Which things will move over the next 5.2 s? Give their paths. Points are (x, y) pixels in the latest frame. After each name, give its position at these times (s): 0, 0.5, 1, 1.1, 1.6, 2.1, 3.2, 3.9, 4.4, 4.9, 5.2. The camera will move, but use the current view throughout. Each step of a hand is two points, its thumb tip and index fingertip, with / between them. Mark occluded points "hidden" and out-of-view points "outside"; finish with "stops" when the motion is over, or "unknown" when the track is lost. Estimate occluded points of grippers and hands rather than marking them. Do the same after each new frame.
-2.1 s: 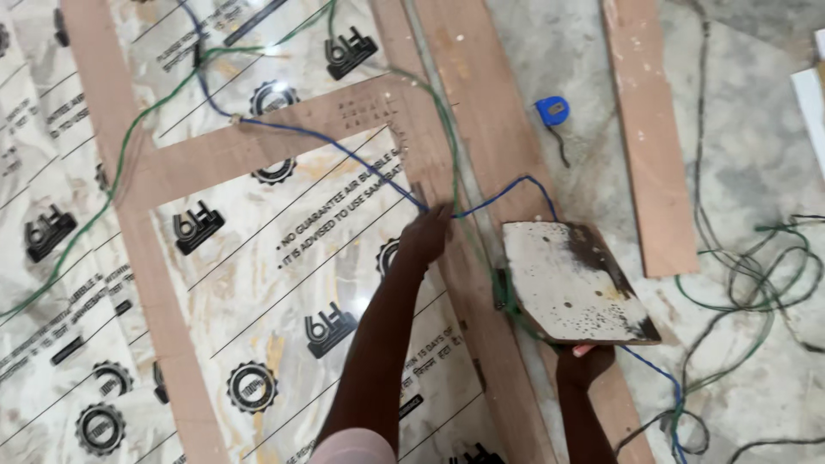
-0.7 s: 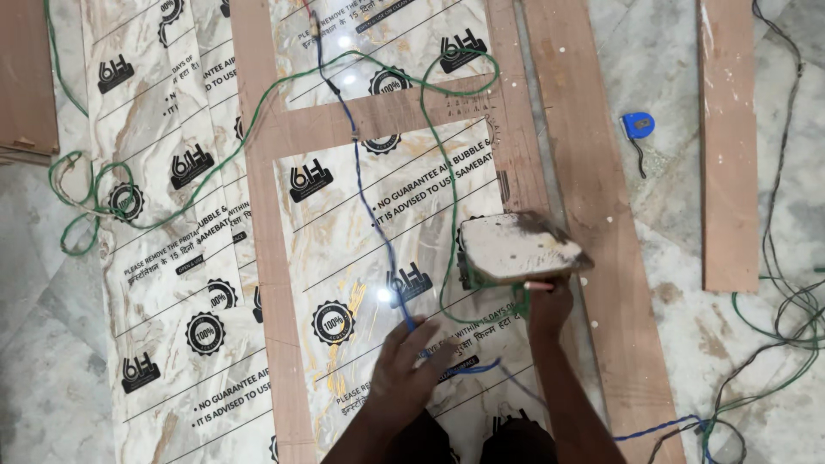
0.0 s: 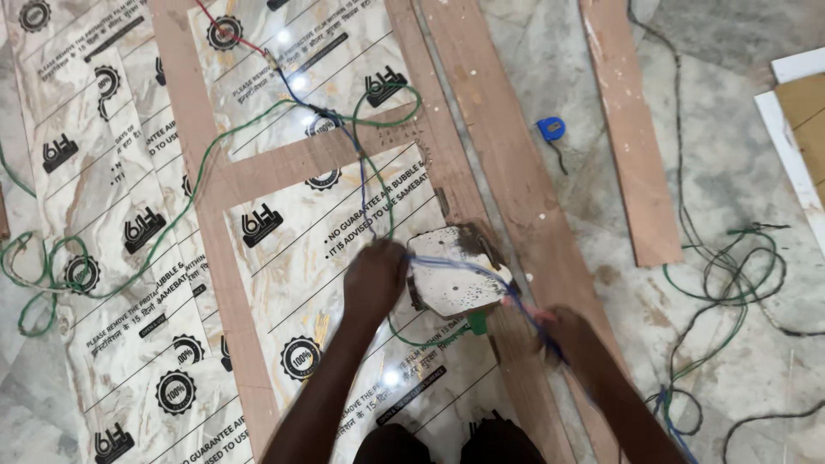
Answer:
green circular saw with white base plate: (456, 275) (456, 275) (456, 275) (456, 275) (438, 292) (415, 317) (420, 436) (422, 437) (463, 404) (431, 391) outside
blue twisted cable: (458, 266) (770, 252) (639, 232) stops
green power cord: (361, 155) (361, 155) (361, 155) (361, 155) (388, 240) (226, 329) outside outside outside outside outside
pink pencil: (539, 316) (537, 335) (535, 350) (507, 367) (497, 372) (488, 382) (490, 381) (484, 382) (528, 372) (519, 374) outside
right hand: (545, 320)/(540, 329) (635, 256)/(643, 251) (536, 356)/(543, 354) (511, 370)/(517, 365) (485, 373)/(505, 359) (479, 364)/(497, 351) (484, 373)/(505, 358) (488, 374)/(500, 350) (527, 351)/(522, 336) (509, 359)/(514, 348) outside/(567, 456)

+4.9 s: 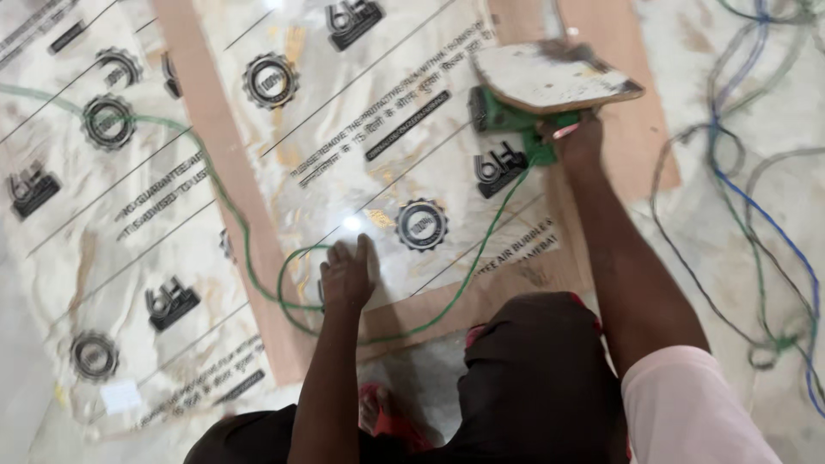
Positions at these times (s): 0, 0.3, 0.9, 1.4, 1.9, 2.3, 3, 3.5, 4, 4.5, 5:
green circular saw with white base plate: (548, 90) (589, 177) (650, 305) (664, 322) (665, 327) (672, 279) (482, 157) (465, 186) (453, 200) (435, 190) (428, 184)
pink pencil: (567, 130) (621, 224) (648, 370) (643, 406) (753, 383) (758, 355) (601, 207) (569, 260) stops
left hand: (371, 283)/(362, 238) (376, 281)/(368, 224) (408, 266)/(396, 226) (603, 301)/(577, 303) (625, 318)/(622, 312) (604, 272)/(603, 269) (424, 167)/(426, 198) (408, 197)/(405, 218) (406, 182)/(401, 198) (446, 159)/(420, 143) (398, 153)/(371, 116)
right hand: (557, 116)/(561, 105) (590, 221)/(610, 201) (616, 345)/(633, 337) (620, 381)/(640, 370) (712, 353)/(696, 356) (702, 323)/(692, 312) (575, 204)/(575, 180) (575, 147)/(562, 154) (484, 176)/(495, 185) (433, 217)/(444, 208) (578, 83)/(556, 83)

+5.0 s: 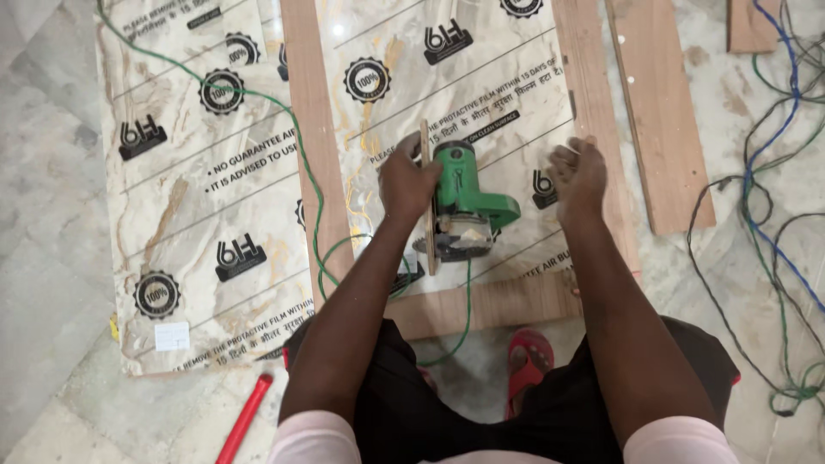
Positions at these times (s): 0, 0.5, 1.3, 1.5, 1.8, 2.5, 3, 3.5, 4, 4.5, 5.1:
green circular saw with white base plate: (458, 200) (444, 198) (460, 194) (464, 186) (469, 179) (476, 170) (465, 175) (462, 174) (457, 172) (450, 168) (449, 167)
left hand: (438, 169)/(420, 136) (437, 159)/(419, 131) (446, 163)/(425, 132) (456, 149)/(426, 114) (457, 139)/(422, 102) (495, 115)/(464, 73) (494, 112)/(471, 83) (498, 118)/(483, 97) (461, 229)/(433, 190) (458, 219)/(441, 204) (456, 218)/(440, 209)
right hand: (592, 146)/(572, 146) (499, 124)/(490, 116) (472, 169)/(472, 158) (466, 180)/(469, 164) (480, 186)/(486, 175) (496, 161)/(497, 164) (490, 156)/(487, 169) (485, 159)/(484, 160) (481, 133)/(484, 142) (479, 133)/(480, 138) (475, 132)/(474, 137)

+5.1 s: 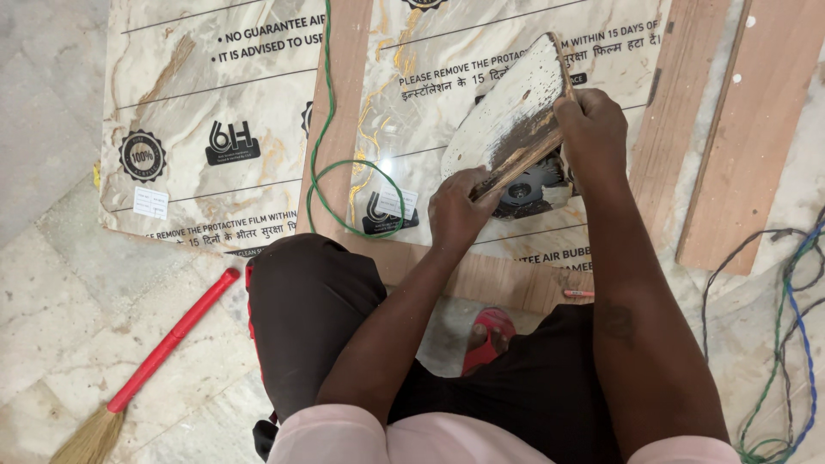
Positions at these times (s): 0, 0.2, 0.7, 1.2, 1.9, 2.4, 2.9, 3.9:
left hand: (500, 193)/(485, 176) (500, 193)/(485, 176) (498, 192)/(485, 175) (503, 187)/(490, 152) (535, 147)/(522, 105) (527, 139)/(510, 119) (524, 141)/(509, 120) (533, 140)/(511, 123)
right hand: (561, 100)/(557, 106) (560, 100)/(556, 107) (560, 99)/(556, 105) (546, 102)/(547, 110) (543, 97)/(536, 116) (539, 93)/(533, 112) (538, 94)/(533, 112) (556, 82)/(537, 99)

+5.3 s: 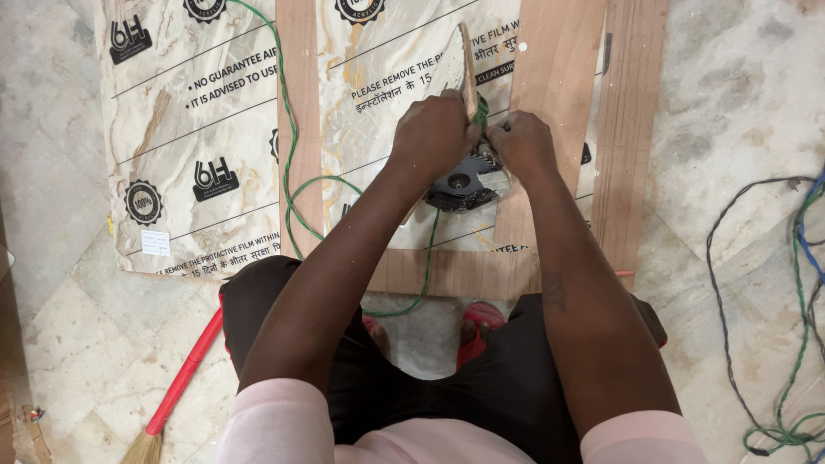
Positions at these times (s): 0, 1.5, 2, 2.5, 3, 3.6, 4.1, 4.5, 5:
left hand: (477, 128)/(451, 119) (479, 126)/(454, 117) (478, 123)/(451, 119) (482, 123)/(460, 119) (477, 124)/(458, 119) (480, 129)/(462, 117) (483, 130)/(464, 118) (475, 129)/(454, 115) (438, 195)/(422, 171)
right hand: (493, 131)/(499, 136) (487, 126)/(499, 129) (489, 123)/(503, 138) (488, 121)/(501, 132) (484, 121)/(499, 133) (500, 93)/(499, 98) (498, 91)/(495, 94) (492, 114)/(491, 116) (462, 114)/(472, 109)

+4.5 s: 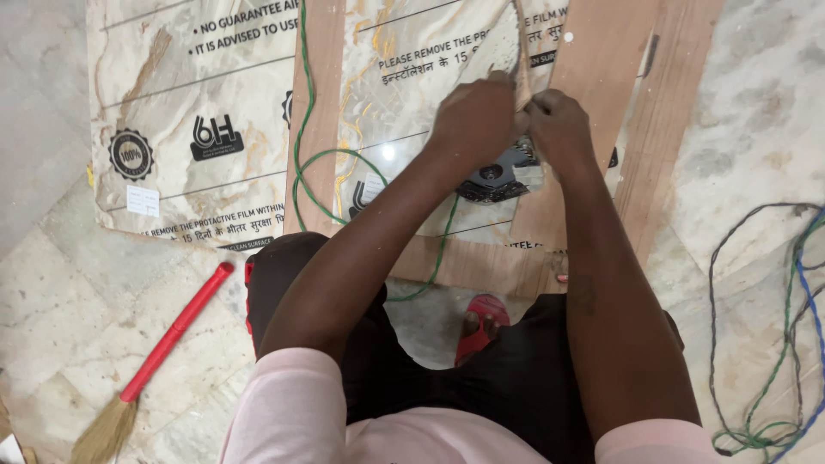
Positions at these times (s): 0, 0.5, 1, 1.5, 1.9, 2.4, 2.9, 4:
green circular saw with white base plate: (503, 116) (487, 120) stops
left hand: (522, 118)/(498, 100) (466, 183)/(452, 156) (463, 181)/(448, 163) (463, 181)/(448, 162) (463, 180)/(448, 162) (461, 180)/(452, 160) stops
right hand: (532, 104)/(529, 106) (506, 100)/(513, 96) (506, 108)/(516, 100) (507, 108)/(516, 97) (507, 108)/(516, 98) (511, 108)/(521, 105) (513, 107)/(519, 102) (512, 104)/(516, 99)

